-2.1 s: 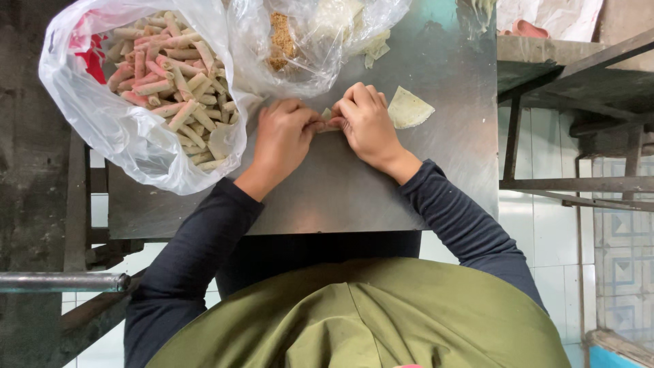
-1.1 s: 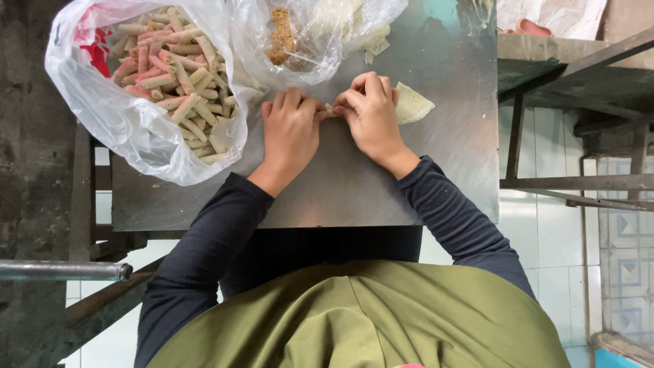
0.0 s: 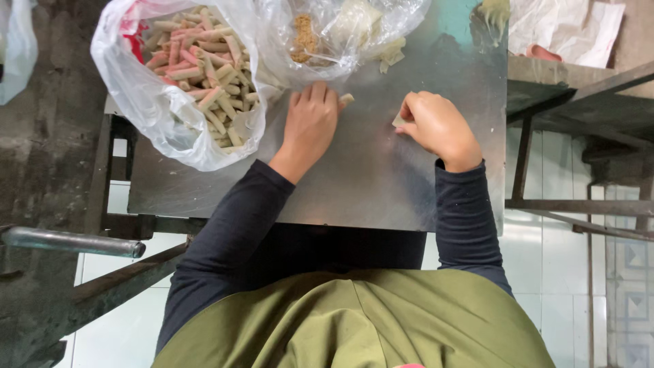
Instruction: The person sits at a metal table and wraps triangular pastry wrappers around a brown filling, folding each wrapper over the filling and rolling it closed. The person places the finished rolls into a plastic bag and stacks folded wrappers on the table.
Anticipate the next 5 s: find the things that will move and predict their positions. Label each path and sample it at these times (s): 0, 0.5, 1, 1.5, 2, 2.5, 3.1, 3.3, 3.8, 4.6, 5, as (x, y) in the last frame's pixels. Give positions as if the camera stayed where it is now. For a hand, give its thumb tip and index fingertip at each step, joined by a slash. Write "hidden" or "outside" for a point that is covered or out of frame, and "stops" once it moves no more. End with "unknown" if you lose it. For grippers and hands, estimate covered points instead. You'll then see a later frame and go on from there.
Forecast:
triangular pastry wrapper: (400, 121) (347, 126) (345, 136) (345, 136) (345, 136) (345, 136) (350, 134) stops
clear plastic spoon: hidden hidden (317, 70) (309, 38) (309, 69) (322, 46) (325, 56) (350, 63) (372, 133) (388, 140) (316, 65)
left hand: (344, 105)/(334, 102) (238, 61)/(205, 37) (283, 105)/(288, 105) (278, 102)/(281, 98) (281, 107)/(287, 96) (334, 150)/(321, 141) (332, 132)/(327, 123) (330, 132)/(324, 121) (325, 133)/(319, 116) (326, 132)/(326, 117) (338, 141)/(331, 134)
right hand: (401, 124)/(409, 116) (350, 124)/(352, 116) (324, 78)/(329, 65) (323, 55)/(313, 36) (329, 81)/(317, 68) (337, 57)/(327, 45) (344, 59)/(337, 54) (375, 71)/(368, 65) (396, 139)/(389, 131) (424, 146)/(414, 141) (349, 61)/(356, 48)

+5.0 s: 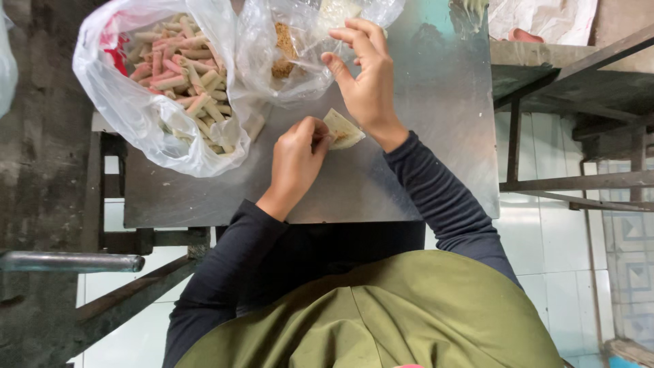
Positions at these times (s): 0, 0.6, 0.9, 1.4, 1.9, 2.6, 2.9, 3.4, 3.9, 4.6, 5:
triangular pastry wrapper: (342, 131) (340, 131) (336, 130) (335, 126) (333, 123) (333, 123) (334, 124) (335, 122) (333, 130) (333, 110) hidden
left hand: (329, 139)/(322, 132) (329, 144)/(332, 138) (330, 150)/(328, 145) (329, 150)/(330, 143) (328, 136)/(325, 137) (325, 133)/(321, 133) (329, 130)/(326, 125) (327, 126)/(323, 123) (326, 131)/(322, 130) (330, 100)/(326, 102) (251, 155)/(238, 152)
right hand: (333, 58)/(339, 45) (360, 139)/(365, 135) (350, 143)/(355, 130) (344, 149)/(340, 130) (342, 145)/(337, 134) (339, 134)/(346, 128) (341, 132)/(346, 124) (341, 126)/(348, 121) (343, 129)/(348, 126) (336, 121)/(339, 109) (294, 91)/(294, 82)

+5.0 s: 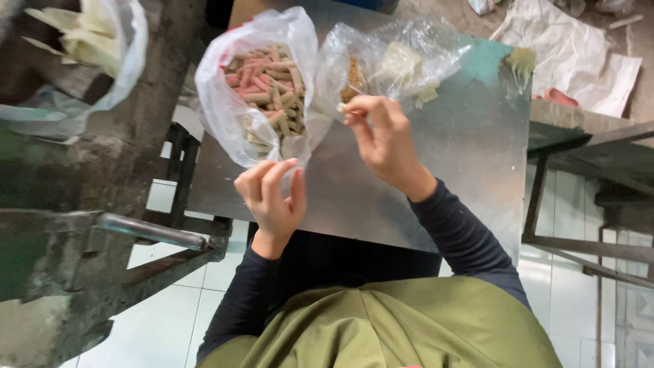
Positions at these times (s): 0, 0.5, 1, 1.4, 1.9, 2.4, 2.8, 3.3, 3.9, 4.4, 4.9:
clear plastic bag of wrappers: (407, 61) (407, 61) (407, 66) (489, 29) (435, 29) (436, 60) (437, 79) (445, 57) stops
stack of pastry wrappers: (424, 93) (424, 93) (424, 93) (424, 93) (424, 93) (476, 77) (511, 133) (484, 144) (439, 105) (434, 123) (429, 132)
left hand: (301, 167)/(292, 162) (266, 184)/(229, 178) (363, 199)/(355, 190) (430, 138)/(412, 109) outside/(421, 4) unknown
right hand: (349, 118)/(352, 111) (170, 83)/(169, 68) (442, 50)/(444, 50) (553, 0)/outside (419, 43)/(440, 30) (441, 86)/(451, 65) (482, 142)/(493, 127) (470, 156)/(466, 140) (425, 132)/(435, 111) (434, 126)/(432, 120) (475, 105)/(474, 101)

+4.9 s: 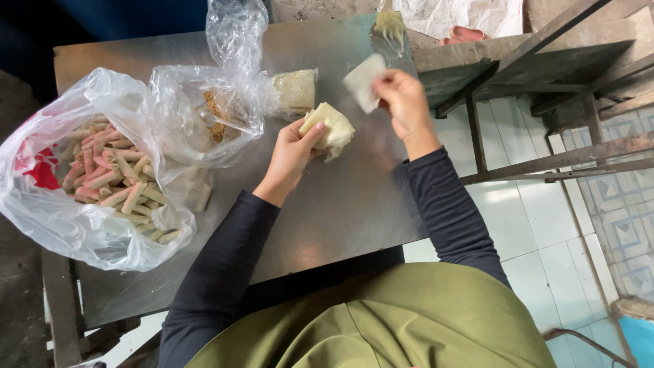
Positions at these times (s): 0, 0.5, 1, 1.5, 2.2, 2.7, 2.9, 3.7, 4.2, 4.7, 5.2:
stack of pastry wrappers: (329, 129) (318, 116) (304, 102) (314, 103) (325, 121) (326, 122) (323, 123) stops
torn wrapper scrap: (333, 152) (334, 150) (333, 151) (313, 147) (278, 141) stops
left hand: (321, 124)/(330, 120) (305, 118)/(315, 111) (291, 110)/(301, 98) (274, 107)/(308, 94) (285, 111)/(334, 111) (315, 121)/(333, 116) (326, 127)/(332, 118) (321, 129)/(326, 123) (309, 124)/(319, 116) stops
right hand: (372, 79)/(369, 76) (364, 92)/(356, 88) (339, 151)/(335, 135) (341, 107)/(342, 93) (330, 138)/(331, 125) (335, 121)/(334, 119) (334, 121)/(332, 121) (332, 128)/(330, 124) (374, 89)/(367, 84) (365, 98)/(357, 96) (364, 101)/(356, 98)

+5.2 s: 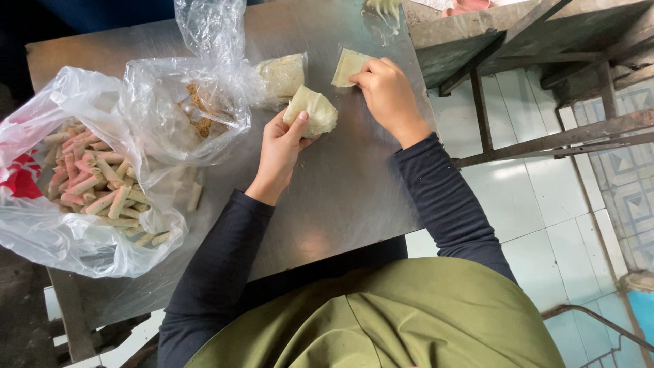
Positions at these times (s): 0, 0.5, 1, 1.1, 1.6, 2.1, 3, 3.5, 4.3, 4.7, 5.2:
stack of pastry wrappers: (312, 110) (313, 110) (316, 115) (316, 110) (314, 111) (314, 110) (316, 111) (315, 113) (318, 114) (304, 102) (281, 91)
triangular pastry wrapper: hidden (317, 118) (319, 91) (343, 80) (354, 71) (354, 74) (354, 74) (356, 72) (356, 72) hidden hidden
triangular pastry wrapper: hidden hidden hidden hidden hidden hidden hidden hidden (361, 73) (330, 75) (323, 71)
left hand: (304, 112)/(313, 101) (317, 122)/(325, 110) (314, 118)/(318, 105) (312, 117)/(317, 104) (309, 116)/(315, 103) (308, 117)/(315, 104) (311, 119)/(317, 104) (315, 119)/(325, 116) (313, 115)/(319, 107) (294, 107)/(299, 96) (272, 98)/(275, 86)
right hand: (360, 83)/(352, 80) (325, 122)/(323, 113) (334, 95)/(330, 95) (362, 66)/(357, 63) (374, 78)/(362, 77) (372, 82)/(360, 83) (356, 94)/(350, 83) (326, 125)/(325, 115) (371, 58)/(370, 64) (351, 71)/(337, 54) (312, 59)/(317, 49)

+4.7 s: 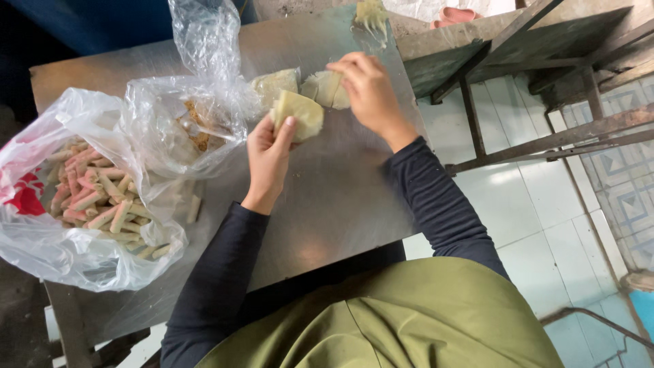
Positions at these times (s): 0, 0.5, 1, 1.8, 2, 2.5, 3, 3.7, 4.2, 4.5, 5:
stack of pastry wrappers: (299, 114) (276, 104) (296, 112) (306, 119) (308, 119) (318, 121) (321, 128) (313, 122) (315, 124) (320, 126) (319, 129)
triangular pastry wrapper: (323, 88) (317, 84) (333, 83) (351, 87) (351, 87) (353, 80) hidden hidden hidden hidden hidden
triangular pastry wrapper: hidden hidden hidden hidden hidden (321, 122) (342, 101) (351, 87) stops
left hand: (289, 120)/(294, 109) (268, 111)/(270, 100) (289, 117)/(293, 107) (300, 122)/(304, 111) (302, 123)/(307, 113) (312, 129)/(323, 117) (311, 125)/(322, 124) (303, 122)/(315, 118) (301, 122)/(316, 117) (284, 117)/(326, 118) (321, 133)/(325, 124)
right hand: (343, 83)/(330, 68) (306, 73)/(310, 63) (342, 67)/(342, 68) (358, 71)/(359, 69) (357, 71)/(360, 65) (327, 125)/(323, 121) (346, 97)/(342, 95) (360, 101)/(349, 97) (356, 105)/(346, 98) (336, 138)/(334, 122) (332, 131)/(330, 130)

